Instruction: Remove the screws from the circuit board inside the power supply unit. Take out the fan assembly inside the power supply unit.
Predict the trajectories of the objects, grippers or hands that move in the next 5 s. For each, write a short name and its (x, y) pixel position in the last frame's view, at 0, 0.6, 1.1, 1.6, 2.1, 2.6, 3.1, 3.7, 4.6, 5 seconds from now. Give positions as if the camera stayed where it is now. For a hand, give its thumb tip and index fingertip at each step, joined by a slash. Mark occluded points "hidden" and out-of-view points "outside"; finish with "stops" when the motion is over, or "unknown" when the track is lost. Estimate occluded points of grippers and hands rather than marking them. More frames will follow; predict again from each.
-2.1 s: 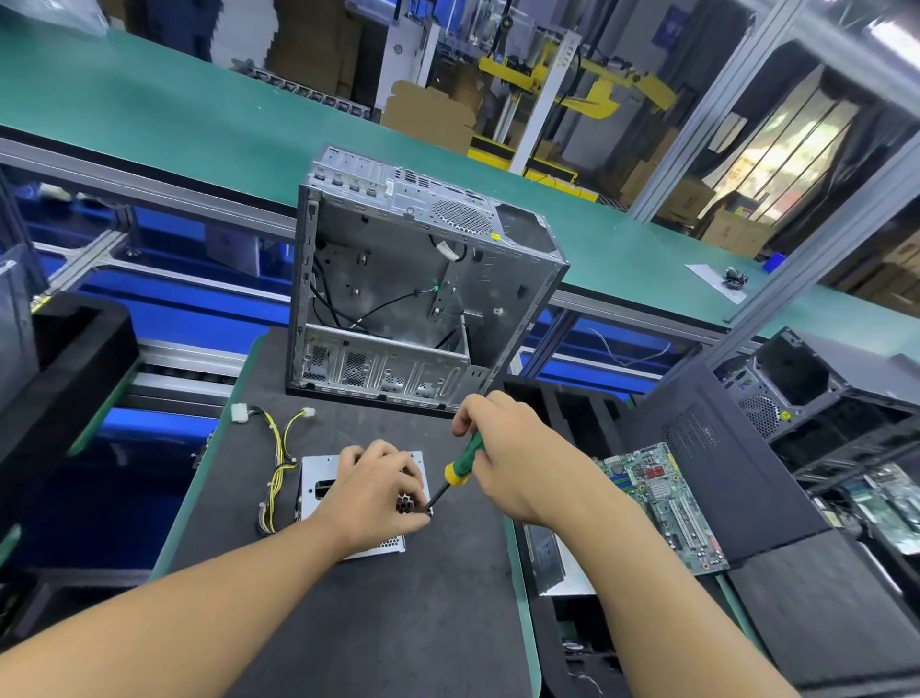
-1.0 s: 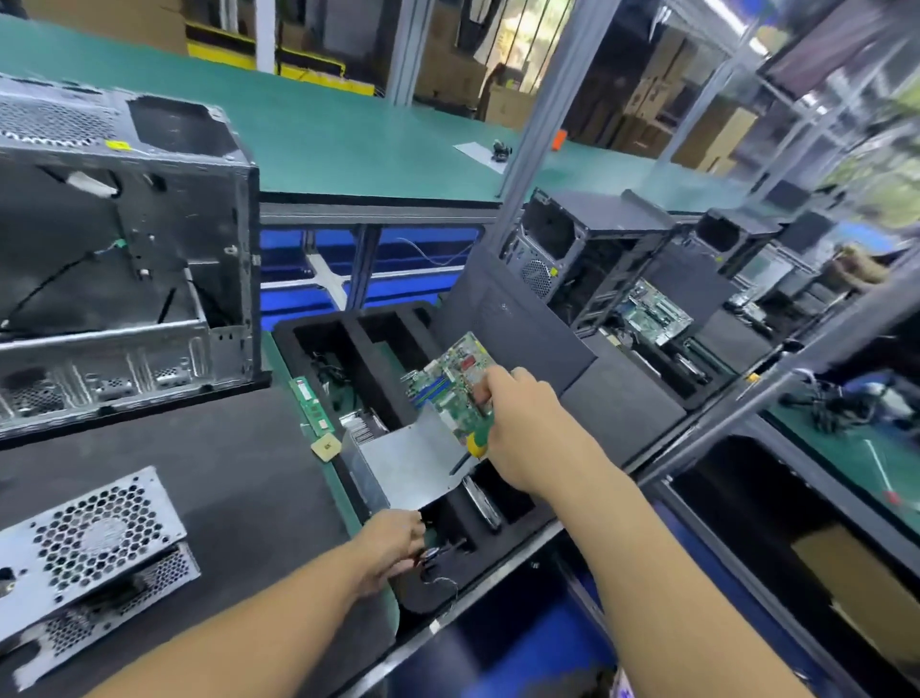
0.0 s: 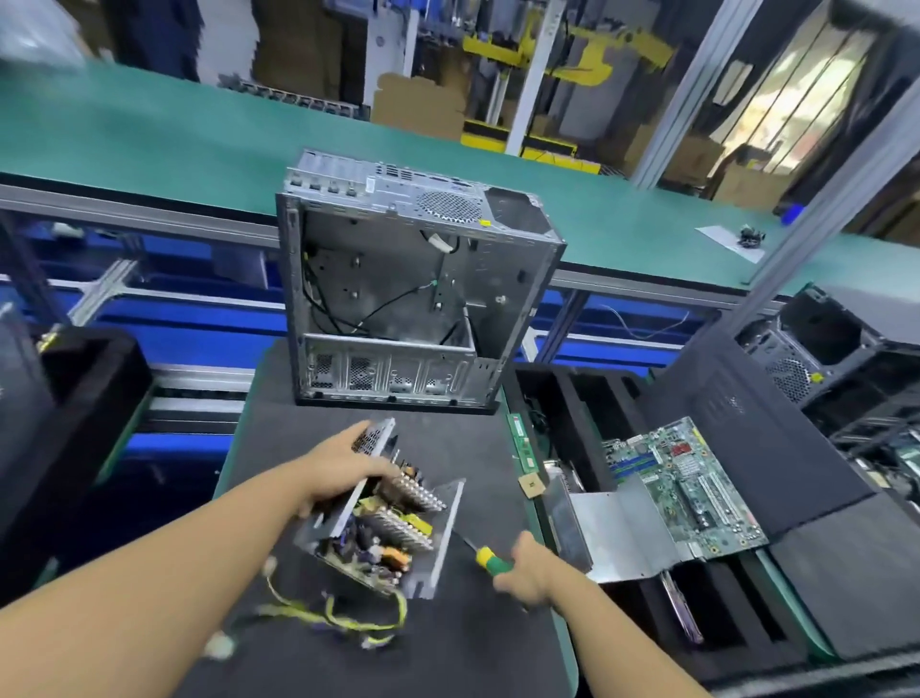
green and yellow screwdriver: (489, 560) (469, 512) stops
power supply unit with circuit board and cables: (385, 521) (382, 548) (378, 549) (378, 549) (378, 549) (378, 548) (369, 507) (326, 569) stops
small black cooling fan: hidden (342, 535) (358, 457) (377, 505) (346, 485) (342, 499) hidden hidden (298, 636) (298, 636)
left hand: (402, 471)/(374, 419) (359, 575)/(352, 465) (374, 491)/(373, 415) (399, 529)/(411, 475) (365, 514)/(372, 448) (353, 529)/(352, 462) (360, 553)/(361, 507) (394, 572)/(355, 574) (363, 489)/(313, 518) (365, 490)/(321, 517)
right hand: (495, 579)/(514, 562) (451, 556)/(472, 505) (467, 558)/(482, 504) (472, 547)/(482, 502) (462, 547)/(462, 502) (435, 560)/(433, 533) (433, 500)/(419, 478) (389, 581)/(381, 572) stops

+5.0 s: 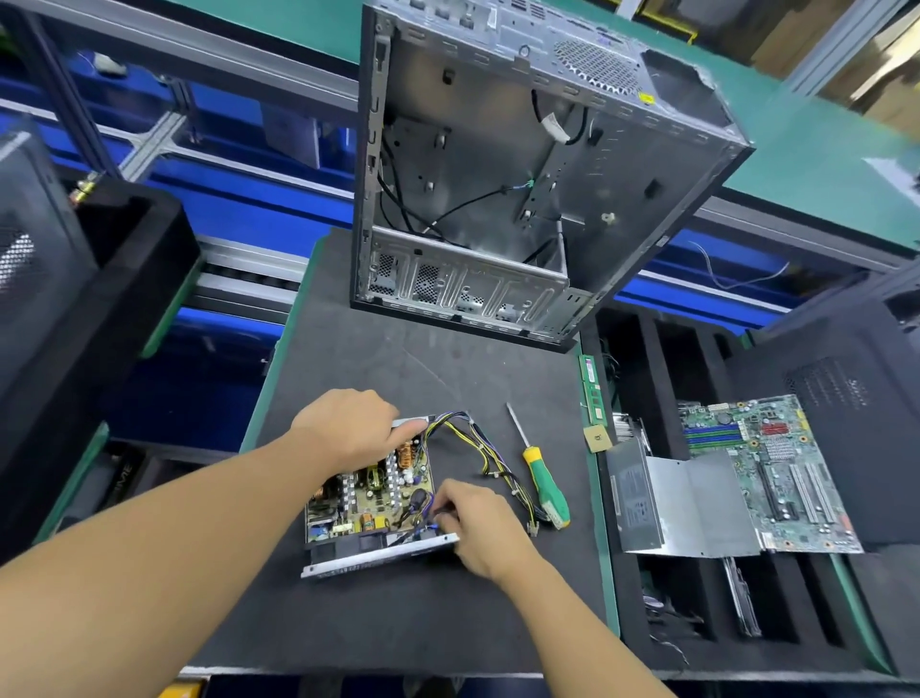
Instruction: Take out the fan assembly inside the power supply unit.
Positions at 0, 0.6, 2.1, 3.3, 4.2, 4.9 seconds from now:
power supply unit with circuit board and cables: (374, 496) (373, 502) (351, 510) (345, 491) stops
small black cooling fan: (345, 548) (345, 548) (345, 548) (315, 522) stops
left hand: (425, 420)/(373, 437) (425, 430)/(379, 432) (364, 526)/(318, 501) (278, 515)/(272, 520) (297, 521)/(297, 517) (253, 570)/(257, 526)
right hand: (442, 515)/(433, 513) (441, 504)/(432, 504) (400, 496)/(404, 509) (341, 580)/(362, 554) (325, 537)/(330, 519) (327, 521)/(340, 529)

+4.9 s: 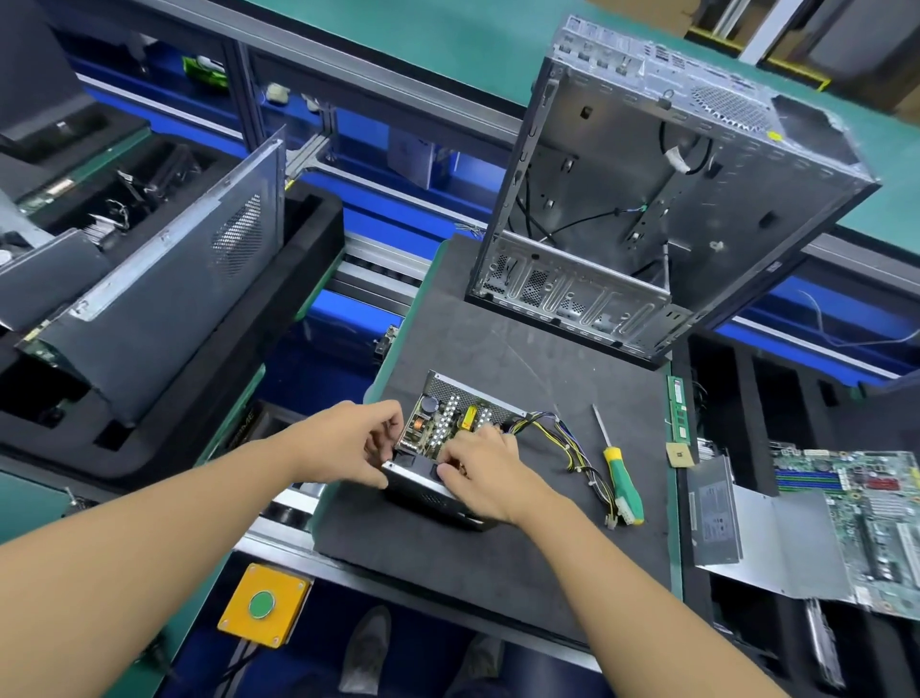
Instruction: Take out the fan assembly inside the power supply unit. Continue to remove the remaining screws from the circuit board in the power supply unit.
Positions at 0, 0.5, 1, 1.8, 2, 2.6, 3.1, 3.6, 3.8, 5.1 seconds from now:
green and yellow screwdriver: (617, 465) (617, 465) (617, 465) (617, 465) (617, 465) (617, 465) (617, 465) (612, 457) (617, 424) (579, 448)
power supply unit with circuit board and cables: (451, 449) (453, 444) (457, 449) (457, 449) (457, 449) (457, 449) (457, 449) (448, 456) (470, 462) (500, 460)
small black cooling fan: (418, 465) (415, 464) (442, 433) (652, 412) (748, 452) (757, 527) stops
left hand: (381, 484)/(391, 449) (386, 474)/(391, 465) (422, 454)/(411, 415) (637, 398)/(627, 388) (735, 436)/(724, 426) (761, 468)/(749, 460) (645, 419)/(633, 425) (436, 394)/(437, 398) (443, 400)/(440, 404) (527, 418)/(530, 390)
right hand: (439, 462)/(446, 473) (437, 451)/(441, 471) (480, 411)/(479, 435) (678, 428)/(664, 447) (773, 468)/(760, 479) (780, 531)/(767, 558) (672, 458)/(667, 464) (611, 481)/(623, 471) (614, 448)/(622, 435) (575, 448)/(595, 431)

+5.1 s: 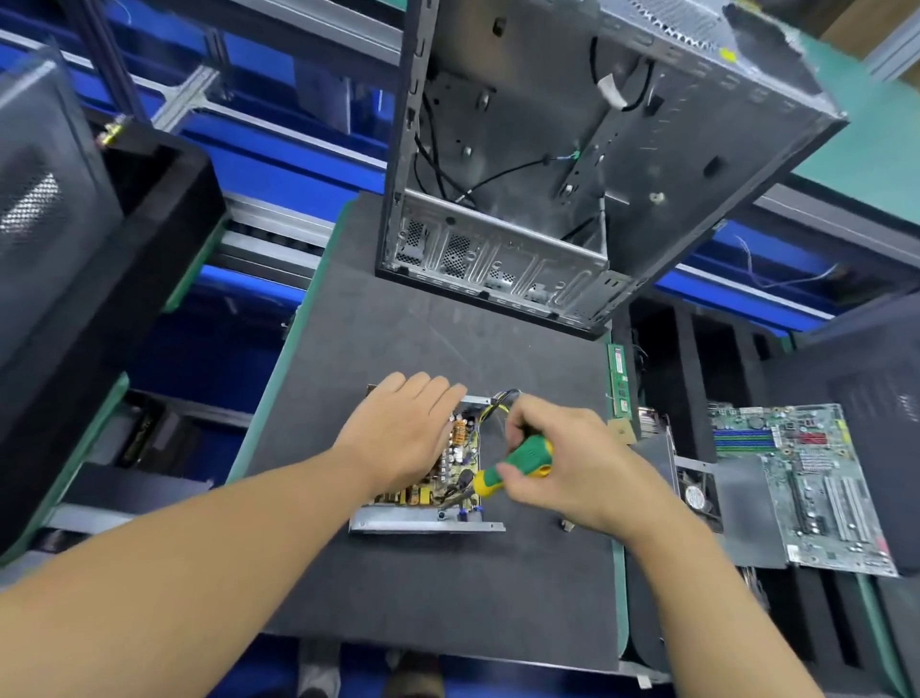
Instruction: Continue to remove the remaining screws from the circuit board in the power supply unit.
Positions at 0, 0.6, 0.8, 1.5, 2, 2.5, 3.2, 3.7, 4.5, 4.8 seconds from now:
green and yellow screwdriver: (503, 472) (498, 485) (501, 487) (490, 503) (481, 490) (479, 508) (461, 508) (468, 503) (482, 480) (480, 479)
left hand: (450, 420)/(453, 385) (450, 421)/(453, 386) (450, 421)/(453, 386) (449, 419)/(452, 385) (450, 421)/(450, 390) (483, 397)/(424, 410) (483, 398)/(430, 418) (482, 397)/(428, 419) (467, 516)/(455, 495) (471, 523)/(465, 483)
right hand: (499, 470)/(521, 450) (494, 481)/(514, 465) (500, 484)/(521, 467) (486, 510)/(494, 489) (443, 497)/(482, 477) (484, 517)/(476, 500) (461, 529)/(462, 495) (472, 506)/(485, 485) (446, 486)/(480, 465) (473, 477)/(500, 468)

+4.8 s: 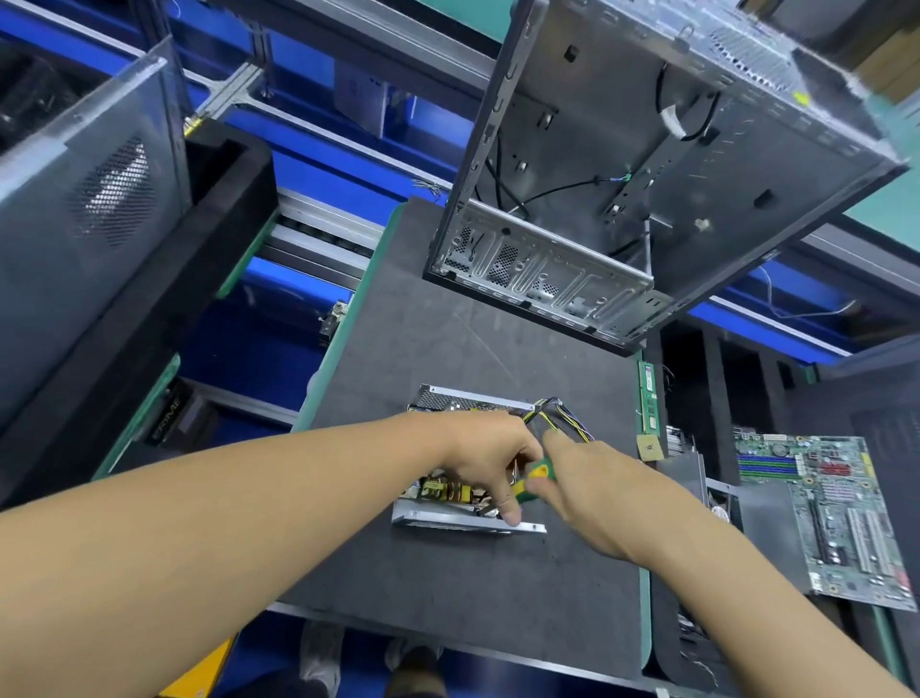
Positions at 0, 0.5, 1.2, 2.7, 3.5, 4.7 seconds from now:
green and yellow screwdriver: (533, 479) (534, 498) (524, 492) (532, 490) stops
left hand: (518, 522)/(515, 483) (515, 513)/(522, 481) (512, 529)/(515, 486) (495, 500)/(504, 486) (519, 524)/(525, 488) (510, 511)/(522, 478)
right hand: (528, 477)/(552, 470) (530, 471)/(565, 493) (521, 481)/(547, 481) (511, 498)/(521, 473) (523, 465)/(557, 470) (531, 475)/(548, 465)

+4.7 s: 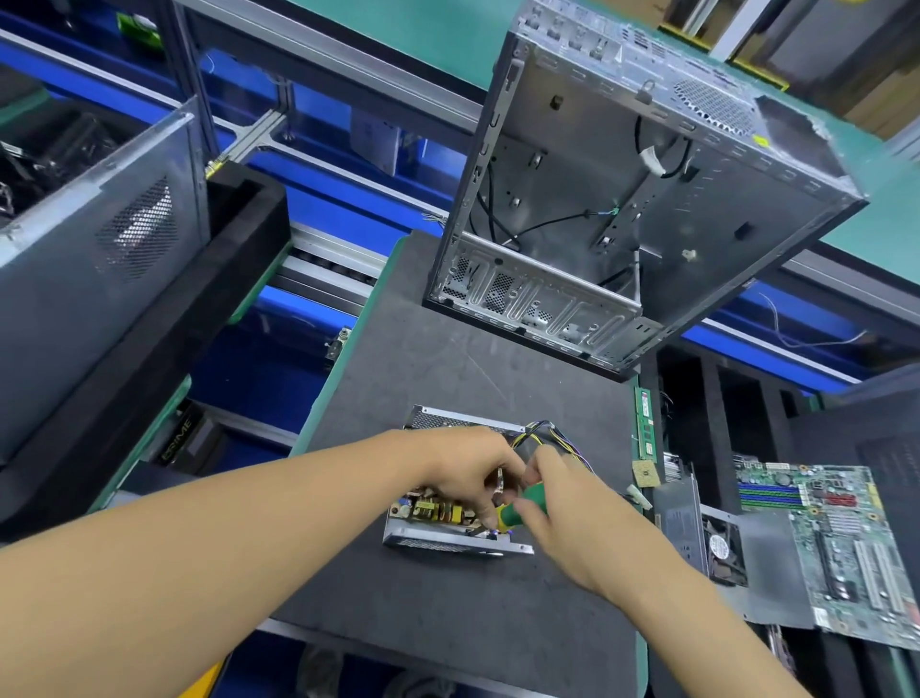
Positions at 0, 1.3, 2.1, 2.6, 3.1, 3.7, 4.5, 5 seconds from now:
green and yellow screwdriver: (517, 508) (522, 507) (519, 508) (516, 505) (538, 498) (549, 505) (624, 465) (864, 586)
left hand: (497, 530)/(510, 498) (500, 526)/(512, 496) (503, 531)/(517, 506) (489, 504)/(506, 484) (464, 519)/(474, 513) (473, 520)/(471, 518) (518, 464)/(526, 461) (693, 575)/(710, 586)
right hand: (515, 493)/(531, 484) (510, 512)/(522, 491) (522, 489)/(530, 482) (521, 495)/(526, 480) (552, 485)/(555, 472) (563, 491)/(568, 478) (644, 447)/(662, 441) (895, 567)/outside

